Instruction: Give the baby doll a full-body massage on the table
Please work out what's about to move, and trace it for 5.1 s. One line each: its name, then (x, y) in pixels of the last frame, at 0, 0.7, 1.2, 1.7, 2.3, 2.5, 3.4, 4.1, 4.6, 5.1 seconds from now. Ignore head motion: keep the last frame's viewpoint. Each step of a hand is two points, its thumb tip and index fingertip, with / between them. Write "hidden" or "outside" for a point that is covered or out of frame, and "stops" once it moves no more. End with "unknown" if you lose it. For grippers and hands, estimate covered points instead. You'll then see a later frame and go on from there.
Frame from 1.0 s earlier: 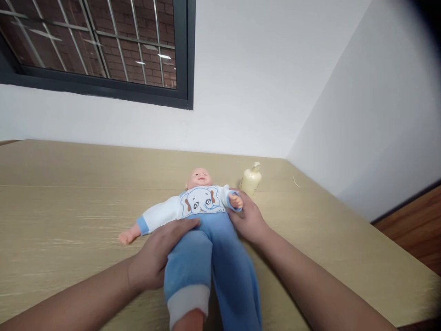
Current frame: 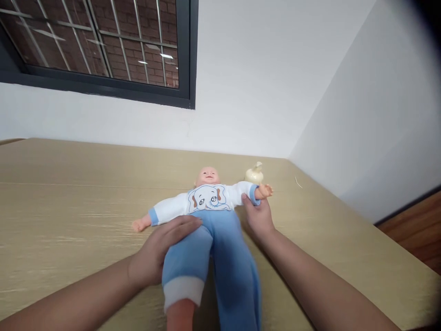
baby doll in blue and white outfit: (212, 220) (210, 228) (215, 236) (213, 228) (212, 229) (214, 226) (214, 224) (213, 223) (212, 225) (209, 223)
left hand: (192, 257)/(203, 226) (192, 266)/(208, 242) (200, 314)/(227, 302) (199, 283)/(215, 258) (200, 268)/(214, 243) (198, 285)/(217, 258) (198, 263)/(209, 232) (195, 272)/(213, 247) (184, 277)/(214, 260) (191, 221)/(177, 235)
right hand: (242, 197)/(247, 186) (239, 214)/(230, 197) (252, 207)/(244, 197) unknown

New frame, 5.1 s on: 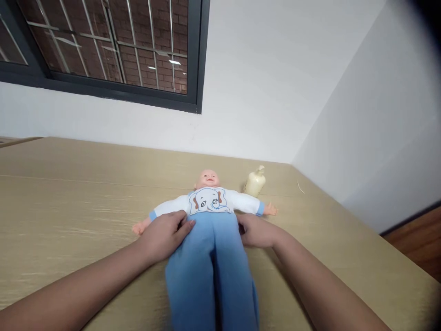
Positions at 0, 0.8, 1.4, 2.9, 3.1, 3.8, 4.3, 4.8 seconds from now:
baby doll in blue and white outfit: (212, 222) (201, 214) (195, 214) (195, 225) (194, 224) (189, 225) (192, 224) (194, 224)
left hand: (195, 219)/(182, 231) (187, 208)/(184, 217) (177, 194)/(178, 194) (188, 213)/(191, 199) (182, 204)/(180, 198) (173, 195)/(169, 192) (185, 208)/(183, 200) (183, 204)/(178, 200)
right hand: (237, 240)/(231, 232) (229, 266)/(197, 235) (219, 272)/(208, 242) (212, 213)/(204, 223) (216, 249)/(202, 234) (193, 310)/(179, 294) (212, 248)/(204, 231) (212, 271)/(198, 250)

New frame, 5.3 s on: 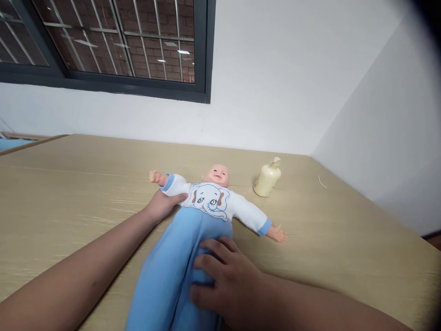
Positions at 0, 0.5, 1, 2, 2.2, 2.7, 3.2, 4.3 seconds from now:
left hand: (188, 194)/(184, 187) (194, 201)/(193, 196) (194, 200)/(192, 195) (190, 195)/(185, 190) (195, 202)/(194, 198) (194, 202)/(193, 200) (189, 196)/(185, 187) unknown
right hand: (203, 302)/(195, 295) (227, 247)/(221, 224) (223, 249)/(217, 225) (225, 272)/(217, 243) (230, 240)/(225, 222) (225, 241)/(223, 221) (213, 309)/(204, 286) (222, 232)/(217, 216)

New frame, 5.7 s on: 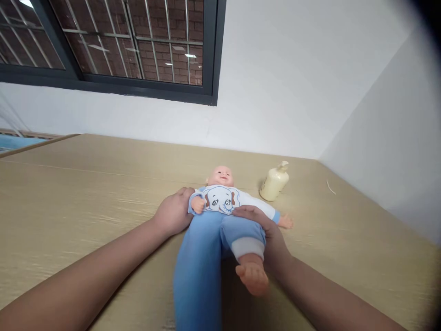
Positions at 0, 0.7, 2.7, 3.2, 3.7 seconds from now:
left hand: (200, 208)/(196, 204) (186, 187)/(192, 185) unknown
right hand: (240, 220)/(235, 214) (242, 299)/(212, 272) (235, 293)/(202, 272) (230, 283)/(218, 245) (232, 215)/(229, 202)

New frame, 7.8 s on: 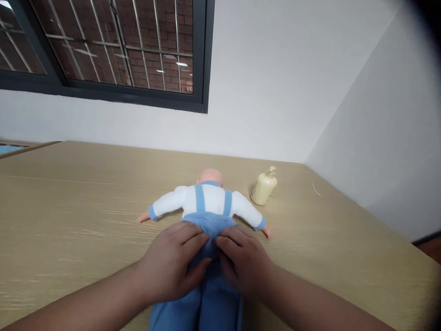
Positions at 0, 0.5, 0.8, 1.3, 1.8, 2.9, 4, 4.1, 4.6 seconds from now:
left hand: (205, 256)/(211, 241) (203, 244)/(209, 242) (202, 240)/(209, 227) (205, 245)/(211, 237) (204, 242)/(211, 221) (207, 239)/(213, 221) (210, 236)/(212, 210) (211, 235)/(213, 215) (210, 234)/(208, 206)
right hand: (221, 255)/(213, 251) (218, 254)/(211, 248) (218, 252)/(212, 230) (215, 260)/(211, 242) (213, 252)/(212, 224) (217, 243)/(213, 223) (215, 242)/(218, 213) (214, 240)/(217, 218) (214, 239)/(223, 206)

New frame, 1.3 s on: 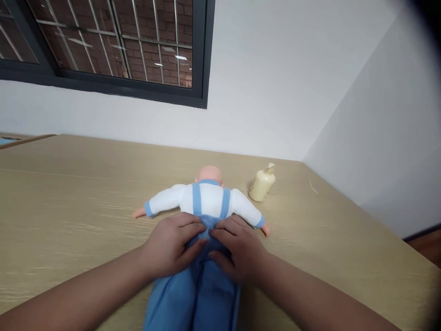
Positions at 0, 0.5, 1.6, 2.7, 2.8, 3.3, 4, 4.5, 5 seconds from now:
left hand: (202, 239)/(208, 231) (202, 236)/(209, 217) (204, 233)/(211, 216) (207, 230)/(210, 205) (209, 230)/(211, 210) (208, 229)/(206, 201) (202, 225)/(206, 206) (197, 225)/(207, 215) (198, 228)/(207, 221)
right hand: (212, 254)/(208, 237) (210, 246)/(210, 219) (215, 237)/(211, 218) (212, 236)/(216, 208) (212, 234)/(215, 213) (212, 234)/(221, 202) (217, 239)/(210, 211) (210, 272)/(205, 225) (209, 275)/(206, 227)

